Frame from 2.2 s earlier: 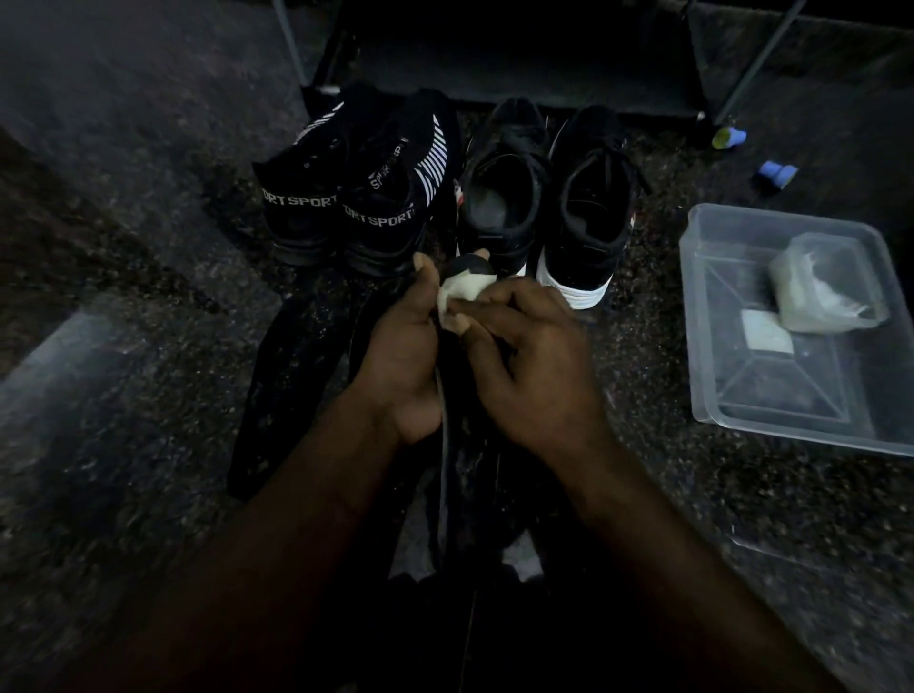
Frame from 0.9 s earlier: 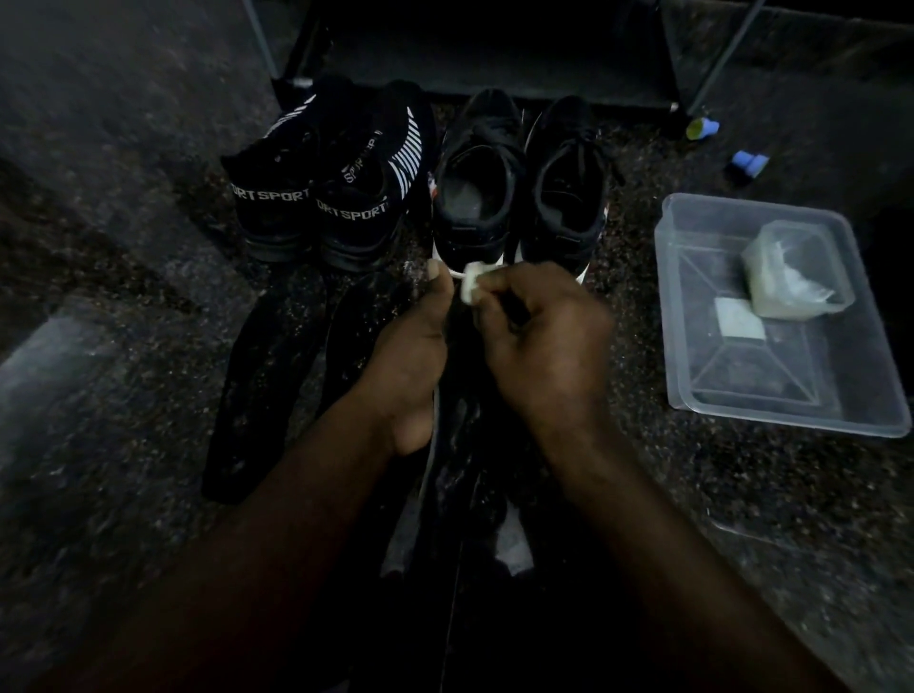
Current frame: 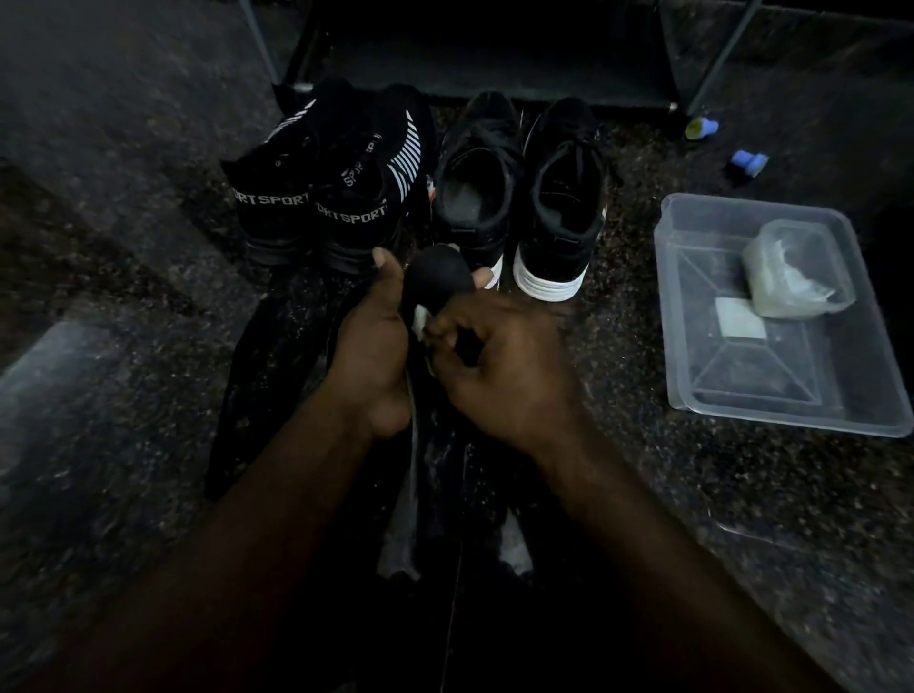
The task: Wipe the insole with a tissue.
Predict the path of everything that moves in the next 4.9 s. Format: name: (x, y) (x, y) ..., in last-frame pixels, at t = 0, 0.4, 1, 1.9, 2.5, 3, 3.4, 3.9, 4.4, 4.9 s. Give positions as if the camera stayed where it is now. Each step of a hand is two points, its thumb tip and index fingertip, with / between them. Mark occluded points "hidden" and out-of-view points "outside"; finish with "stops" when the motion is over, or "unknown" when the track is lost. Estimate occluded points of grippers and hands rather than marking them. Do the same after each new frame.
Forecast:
black insole: (436, 414) (447, 413) (449, 418) (437, 417) (460, 415) (448, 418) (446, 413) (457, 417) (436, 401) (440, 397)
crumpled white tissue: (421, 321) (435, 299) (431, 290) (422, 309) (496, 273) (441, 298) (468, 306) (493, 274) (464, 301) (474, 319)
left hand: (384, 258)/(482, 281) (404, 255)/(489, 293) (416, 264)/(478, 282) (399, 261)/(479, 287) (439, 265)/(503, 293) (423, 265)/(482, 287) (397, 258)/(477, 281) (442, 269)/(507, 301) (384, 242)/(470, 280) (397, 249)/(491, 285)
right hand: (439, 334)/(438, 341) (458, 315)/(445, 298) (444, 314)/(438, 294) (436, 317)/(432, 316) (514, 278)/(511, 276) (457, 312)/(451, 307) (482, 309)/(478, 306) (514, 277)/(510, 269) (479, 305)/(479, 308) (478, 304)/(481, 305)

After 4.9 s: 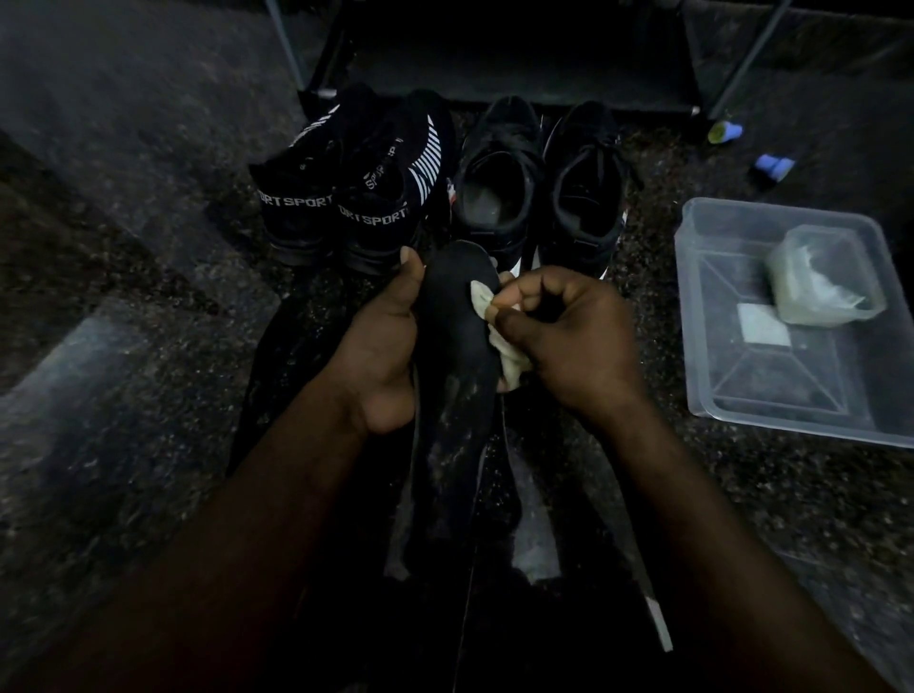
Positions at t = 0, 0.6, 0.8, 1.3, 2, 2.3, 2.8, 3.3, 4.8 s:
black insole: (457, 397) (456, 371) (466, 372) (470, 385) (469, 388) (462, 382) (468, 386) (472, 390) (470, 382)
crumpled white tissue: (493, 320) (491, 298) (511, 292) (479, 278) (489, 283) (466, 291) (485, 279) (525, 256) (528, 274)
left hand: (417, 250)/(510, 287) (418, 247)/(515, 289) (416, 251)/(518, 289) (429, 258)/(523, 293) (442, 259)/(523, 303) (426, 254)/(507, 296) (438, 257)/(517, 296) (457, 260)/(534, 312) (436, 255)/(511, 306)
right hand: (497, 305)/(500, 306) (512, 317)/(498, 289) (514, 303)/(518, 293) (476, 293)/(483, 264) (503, 301)/(491, 282) (482, 309)/(470, 299) (500, 292)/(492, 272) (539, 278)/(530, 246) (542, 284)/(535, 277)

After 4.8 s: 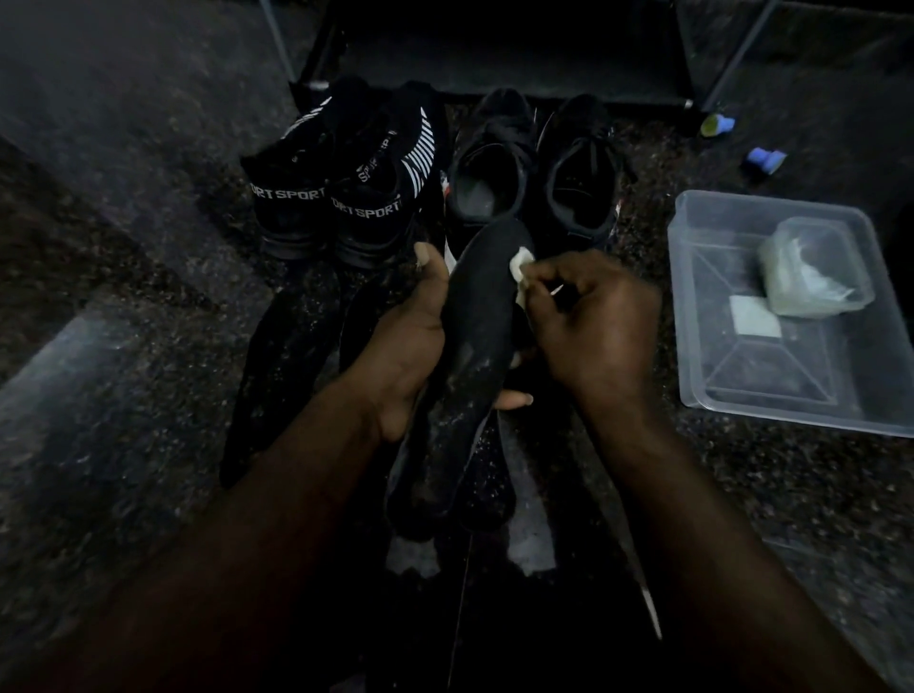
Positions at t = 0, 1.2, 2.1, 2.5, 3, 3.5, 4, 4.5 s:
black insole: (464, 374) (465, 384) (471, 387) (463, 388) (465, 389) (451, 374) (438, 369) (466, 384)
crumpled white tissue: (521, 266) (525, 259) (534, 254) (521, 253) (524, 252) (502, 275) (452, 313) (538, 255)
left hand: (429, 247)/(504, 298) (454, 252)/(523, 305) (466, 255)/(524, 307) (467, 258)/(520, 308) (467, 258)/(523, 308) (438, 243)/(507, 307) (420, 237)/(482, 307) (467, 257)/(519, 314)
right hand: (535, 276)/(528, 269) (537, 266)/(532, 245) (551, 267)/(544, 244) (540, 271)/(528, 244) (545, 265)/(528, 240) (522, 279)/(512, 259) (482, 313)/(461, 304) (556, 271)/(550, 257)

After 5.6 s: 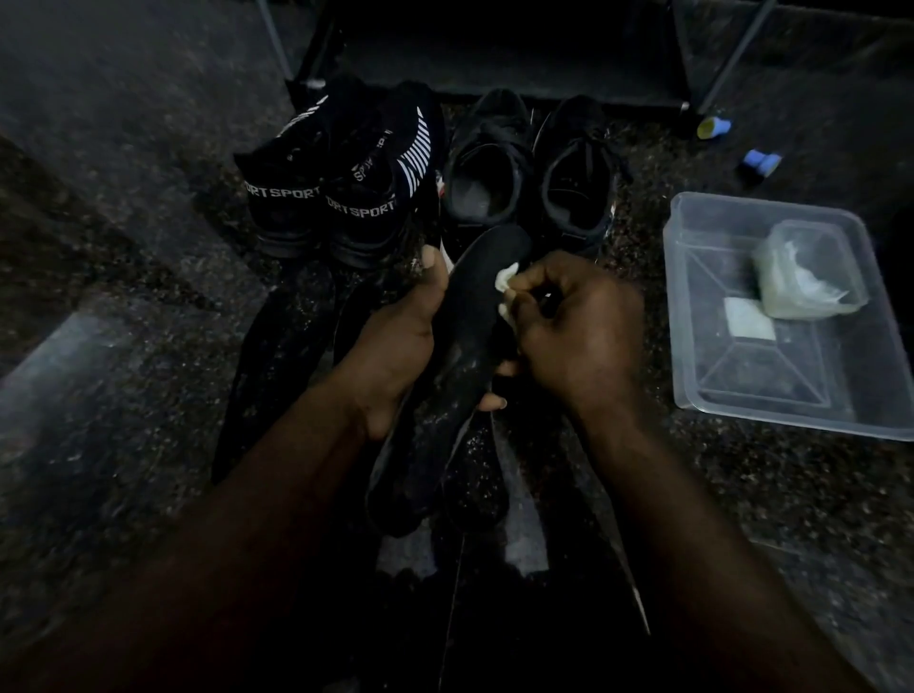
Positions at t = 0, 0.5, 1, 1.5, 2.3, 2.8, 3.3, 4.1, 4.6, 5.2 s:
black insole: (451, 376) (446, 369) (455, 384) (448, 368) (492, 309) (489, 313) (477, 319) (483, 312) stops
crumpled white tissue: (506, 280) (486, 295) (539, 263) (498, 301) (534, 259) (521, 271) (466, 271) (503, 292) (506, 297) (492, 291)
left hand: (441, 248)/(503, 306) (424, 244)/(492, 301) (460, 262)/(512, 315) (430, 243)/(503, 300) (468, 273)/(528, 313) (471, 276)/(522, 302) (464, 288)/(507, 296) (458, 274)/(497, 286) (458, 271)/(497, 287) (468, 280)/(501, 285)
right hand: (515, 291)/(513, 290) (500, 305)/(493, 304) (550, 274)/(547, 265) (499, 293)/(504, 294) (541, 269)/(544, 252) (533, 277)/(529, 271) (497, 289)/(484, 276) (522, 297)/(507, 290) (524, 302)/(511, 294) (508, 291)/(499, 286)

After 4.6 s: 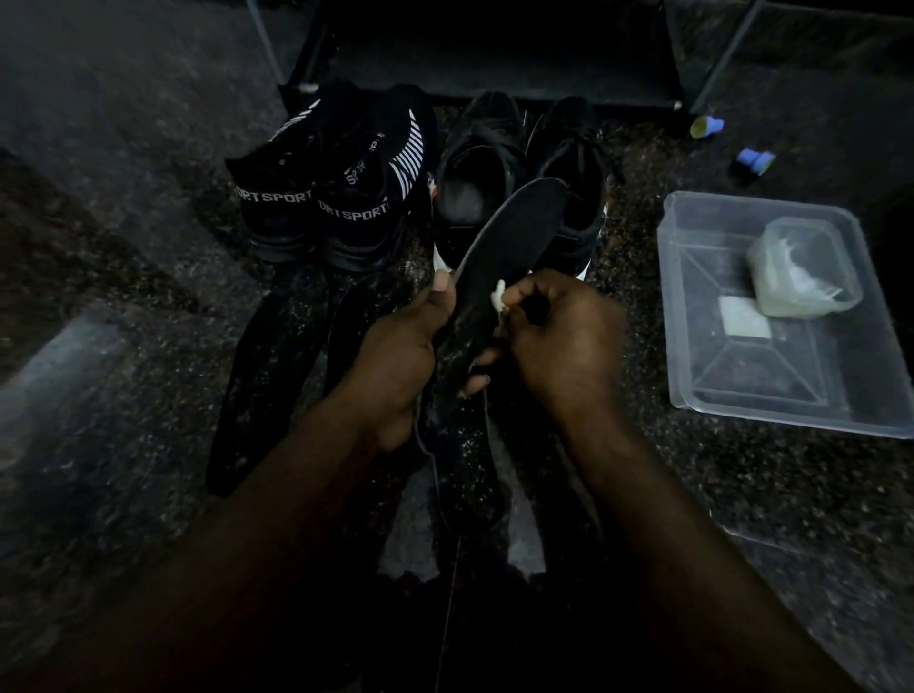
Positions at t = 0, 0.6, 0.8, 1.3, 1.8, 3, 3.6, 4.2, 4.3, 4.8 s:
black insole: (473, 314) (476, 319) (471, 311) (469, 291) (474, 302) (477, 301) (467, 302) (474, 290) stops
crumpled white tissue: (498, 299) (484, 293) (478, 282) (500, 271) (486, 266) (500, 274) (467, 263) (501, 280) (497, 271) (485, 271)
left hand: (449, 273)/(489, 288) (459, 282)/(493, 287) (455, 276)/(489, 286) (433, 263)/(484, 283) (451, 273)/(499, 293) (457, 266)/(498, 288) (451, 270)/(491, 279) (444, 260)/(491, 293) stops
right hand: (517, 304)/(503, 296) (500, 293)/(491, 288) (494, 283)/(487, 281) (516, 283)/(510, 274) (498, 283)/(492, 272) (511, 290)/(505, 285) (483, 286)/(476, 278) (516, 289)/(508, 277) (512, 286)/(503, 278) (497, 284)/(490, 276)

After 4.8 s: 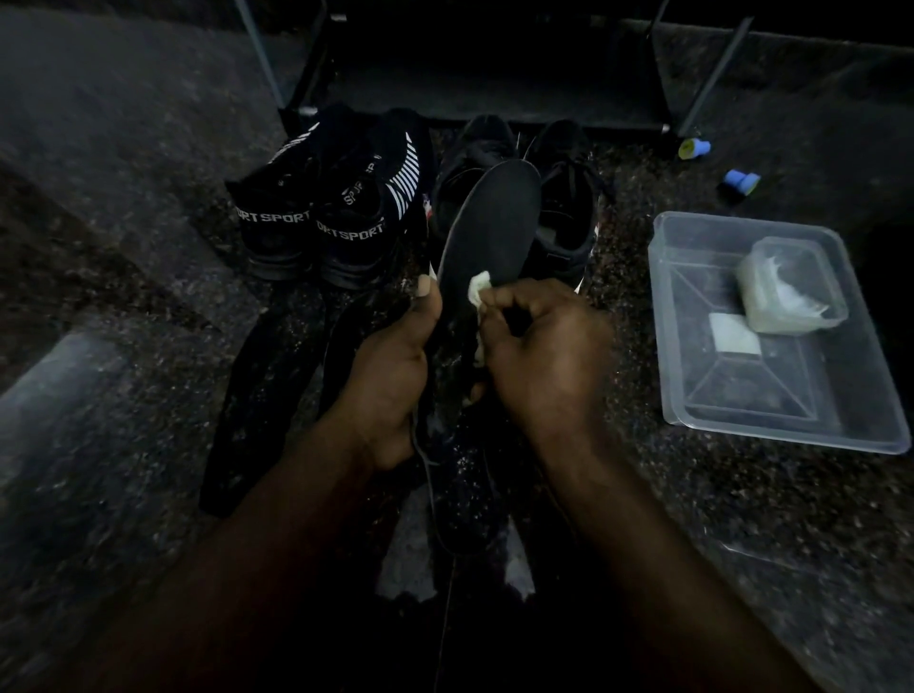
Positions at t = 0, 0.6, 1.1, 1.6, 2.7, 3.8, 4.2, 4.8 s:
black insole: (463, 306) (460, 291) (459, 289) (456, 285) (474, 305) (457, 292) (445, 304) (437, 301)
crumpled white tissue: (478, 290) (440, 291) (441, 299) (435, 293) (482, 275) (475, 286) (452, 304) (418, 362)
left hand: (432, 282)/(484, 317) (421, 287)/(478, 312) (419, 282)/(468, 308) (415, 276)/(464, 306) (437, 284)/(488, 308) (411, 264)/(472, 295) (417, 263)/(469, 299) (408, 283)/(459, 303)
right hand: (490, 303)/(484, 296) (457, 320)/(441, 307) (463, 320)/(450, 306) (458, 321)/(443, 304) (502, 295)/(494, 276) (497, 304)/(483, 285) (473, 315)/(459, 307) (415, 351)/(429, 370)

